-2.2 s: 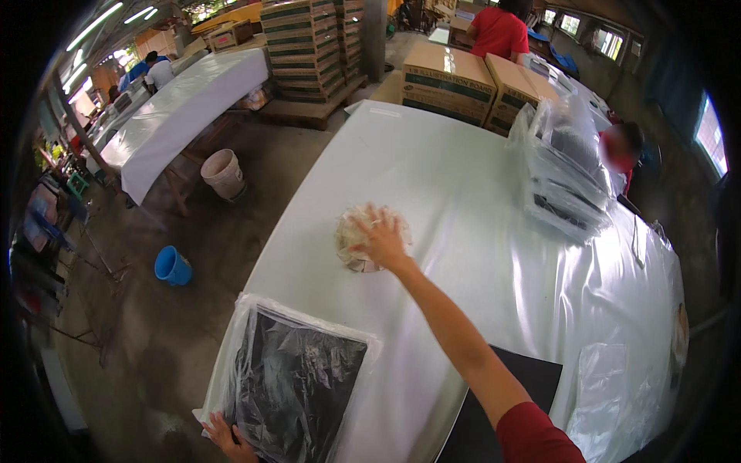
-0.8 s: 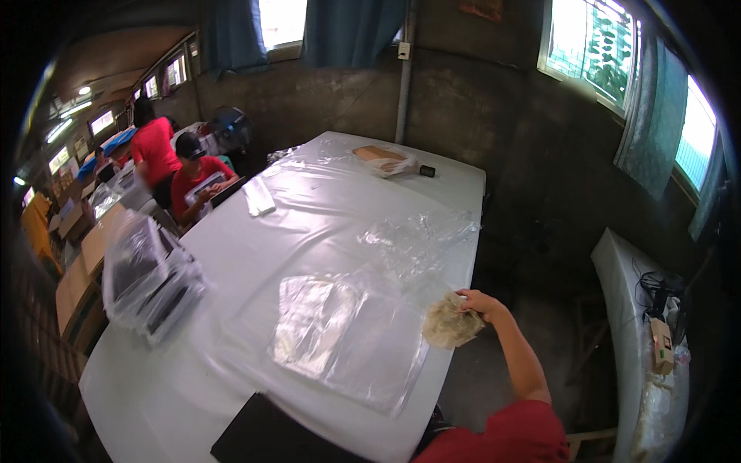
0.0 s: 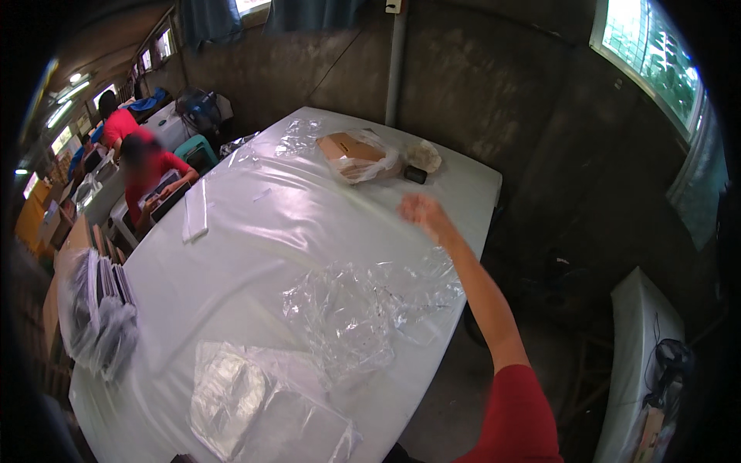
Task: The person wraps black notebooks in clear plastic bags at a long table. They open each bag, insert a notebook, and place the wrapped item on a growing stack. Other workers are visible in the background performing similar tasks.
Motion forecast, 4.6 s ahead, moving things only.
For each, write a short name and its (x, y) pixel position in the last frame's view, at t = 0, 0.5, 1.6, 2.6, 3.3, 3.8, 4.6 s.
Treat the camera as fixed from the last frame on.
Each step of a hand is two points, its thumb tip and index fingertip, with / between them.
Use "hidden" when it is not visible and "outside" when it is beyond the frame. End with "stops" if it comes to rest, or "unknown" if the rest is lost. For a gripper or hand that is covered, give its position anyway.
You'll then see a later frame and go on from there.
right hand: (409, 205)/(405, 200) (359, 386)/(349, 381) outside outside outside outside outside

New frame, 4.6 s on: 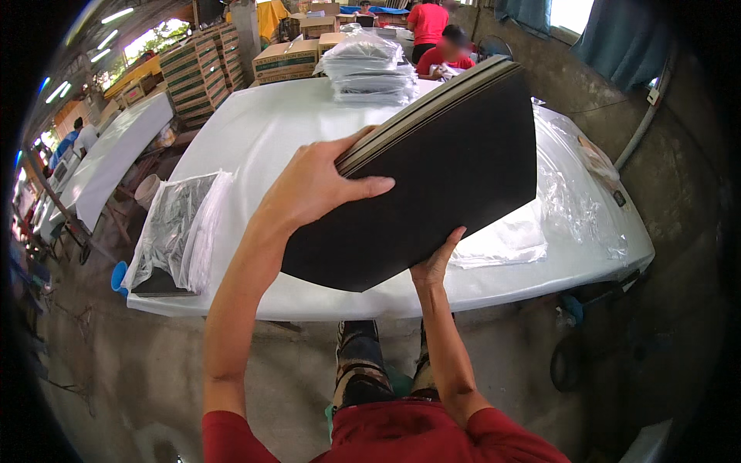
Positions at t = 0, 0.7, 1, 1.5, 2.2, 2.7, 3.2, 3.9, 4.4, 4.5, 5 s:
stack of black notebooks: (423, 185) (347, 134) (335, 163) (340, 225) (406, 289) (394, 281) (419, 289) stops
clear plastic bag: hidden hidden hidden hidden hidden (511, 220) (492, 224) (517, 210) (516, 205) (510, 210) (458, 159)
left hand: (392, 189)/(369, 138) (310, 229)/(309, 192) (309, 254)/(315, 214) (362, 300)/(366, 273) (471, 363)/(473, 350) (425, 356)/(430, 336) (505, 308)/(533, 286) (513, 187)/(506, 192) (517, 171)/(516, 173) (517, 175)/(516, 169) (435, 113)/(439, 92)
right hand: (466, 232)/(435, 210) (429, 140)/(446, 125) (398, 171)/(423, 145) (381, 231)/(412, 175) (340, 334)/(339, 328) (352, 351)/(339, 343) (510, 251)/(506, 248) (540, 183)/(547, 173) (519, 199)/(525, 201) (511, 207)/(515, 212) (491, 219)/(490, 215)

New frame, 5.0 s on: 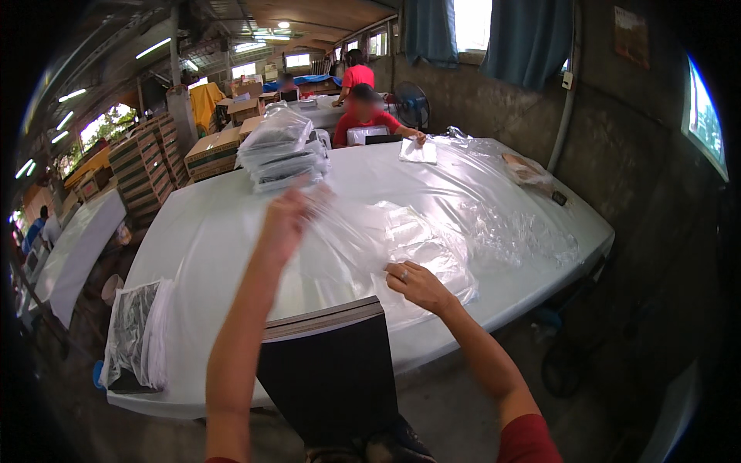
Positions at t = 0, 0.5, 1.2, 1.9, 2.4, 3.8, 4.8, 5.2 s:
clear plastic bag: (342, 237) (257, 363) outside (301, 456) outside (276, 440) (296, 423) (314, 435)
left hand: (304, 202)/(309, 179) (353, 431)/(365, 383) (336, 411)/(332, 363) (294, 369)/(262, 325) (340, 453)/(327, 448) (258, 437)/(285, 419) (231, 380)/(221, 347) (275, 414)/(283, 383)
right hand: (395, 284)/(392, 280) (405, 249)/(403, 243) (368, 428)/(354, 427) outside (360, 420)/(367, 408) (382, 420)/(354, 424) (408, 365)/(405, 358) (415, 379)/(407, 372)

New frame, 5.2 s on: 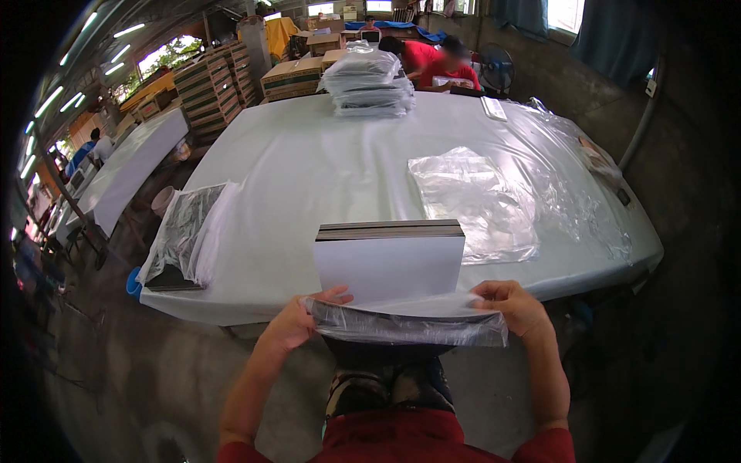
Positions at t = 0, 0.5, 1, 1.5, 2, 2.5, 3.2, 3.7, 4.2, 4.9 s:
thin black notebook with white back: (394, 333) (383, 356) (408, 410) stops
clear plastic bag: (399, 322) (385, 351) (412, 402) (414, 410) stops
clear plastic bag: hidden hidden hidden (486, 224) (479, 224) (474, 303) (419, 289) (428, 312) (417, 319) (412, 341)
left hand: (329, 318)/(342, 291) (318, 379)/(325, 373) (338, 400)/(329, 362) (314, 375)/(305, 358) (287, 314)/(261, 278) (460, 312)/(461, 304) (389, 299)/(406, 287) (383, 301)/(392, 284) (395, 302)/(410, 302) (396, 315)/(399, 290)
right hand: (477, 307)/(469, 300) (445, 376)/(441, 371) (445, 384)/(443, 380) (451, 348)/(454, 346) (521, 210)/(528, 209) (483, 256)/(488, 248) (477, 265)/(470, 273) (496, 279)/(488, 284) (438, 320)/(434, 310) (429, 315)/(436, 308)

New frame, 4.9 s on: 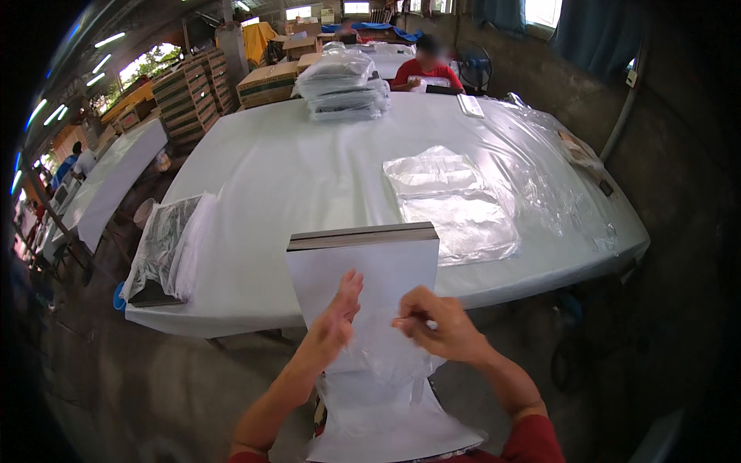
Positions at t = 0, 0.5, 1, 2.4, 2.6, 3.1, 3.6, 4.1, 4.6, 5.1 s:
thin black notebook with white back: hidden hidden hidden (366, 340) (377, 389) (410, 389) stops
clear plastic bag: (388, 347) (331, 382) (301, 376) (368, 337) (377, 388) (412, 390) stops
clear plastic bag: hidden hidden hidden hidden hidden (454, 225) (457, 227) (453, 228) (454, 220) (447, 206)
left hand: (370, 323)/(373, 297) (278, 344)/(286, 322) (216, 333)/(211, 298) (305, 340)/(311, 331) (295, 367)/(294, 344) (302, 376)/(295, 364) (250, 357)/(241, 341) (237, 330)/(224, 309) (346, 235)/(371, 206) (438, 193)/(439, 159)
right hand: (402, 321)/(408, 314) (407, 365)/(413, 370) (429, 401)/(397, 404) (443, 324)/(437, 324) (434, 360)/(432, 357) (442, 347)/(441, 343) (477, 250)/(474, 244) (476, 234)/(476, 228) (467, 211)/(469, 202) (452, 185)/(461, 185)

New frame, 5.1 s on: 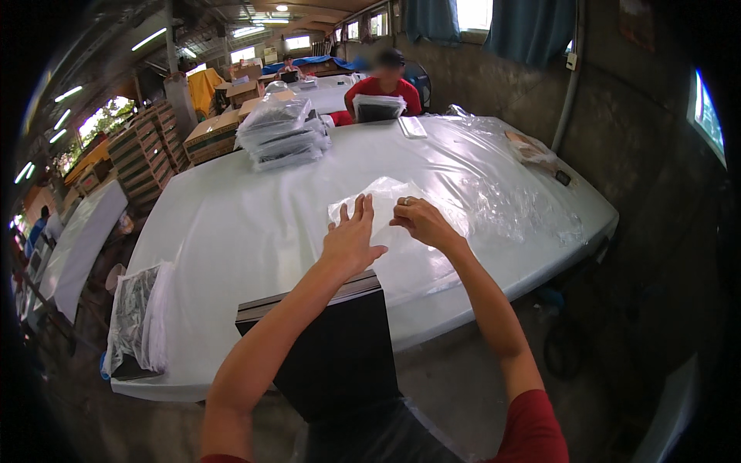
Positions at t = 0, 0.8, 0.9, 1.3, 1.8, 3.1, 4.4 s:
clear plastic bag: (394, 243) (358, 228) (344, 212) (294, 200) (338, 338) (310, 397) (330, 343)
clear plastic bag: hidden (429, 242) (429, 241) (415, 237) (416, 259) stops
left hand: (376, 236)/(372, 201) (325, 195)/(318, 208) (291, 177)/(295, 194) (217, 213)/(241, 209) (320, 305)/(353, 303) (227, 382)/(237, 353) (255, 378)/(258, 343)
right hand: (393, 223)/(402, 221) (402, 219)/(398, 205) (412, 210)/(410, 195) (420, 214)/(432, 195) (352, 329)/(333, 325) (347, 345)/(338, 341) (390, 318)/(379, 287)

